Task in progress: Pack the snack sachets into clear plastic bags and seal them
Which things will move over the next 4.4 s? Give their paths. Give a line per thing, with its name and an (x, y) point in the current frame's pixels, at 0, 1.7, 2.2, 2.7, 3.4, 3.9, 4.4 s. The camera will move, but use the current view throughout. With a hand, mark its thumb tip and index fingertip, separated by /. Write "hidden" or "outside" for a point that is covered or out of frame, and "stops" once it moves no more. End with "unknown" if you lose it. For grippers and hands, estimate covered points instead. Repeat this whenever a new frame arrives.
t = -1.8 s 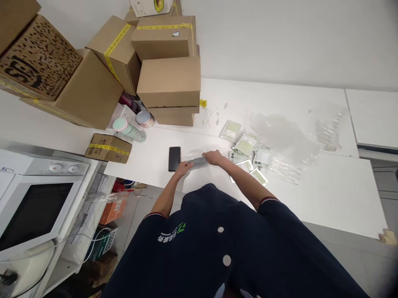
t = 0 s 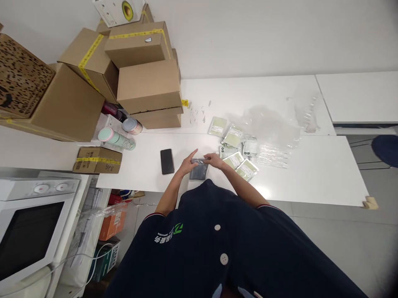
silver foil snack sachet: (198, 170) (180, 139) stops
clear plastic bag: (198, 168) (180, 139) stops
clear plastic bag: hidden (212, 144) (205, 152) (207, 153) (202, 152) (201, 155) (201, 151)
silver sachet with green label: (247, 171) (247, 171) (247, 171) (253, 168) (202, 166) (201, 168) (200, 164)
left hand: (199, 165)/(197, 153) (202, 149)/(203, 148) (193, 155)/(193, 158) (193, 162)/(195, 165) (194, 171)/(187, 167) (195, 176)/(196, 168) (194, 174)/(196, 174)
right hand: (203, 162)/(202, 160) (221, 156)/(217, 153) (219, 167)/(213, 166) (244, 178)/(243, 170) (207, 164)/(211, 164) (207, 178)/(203, 165) (205, 171)/(200, 161)

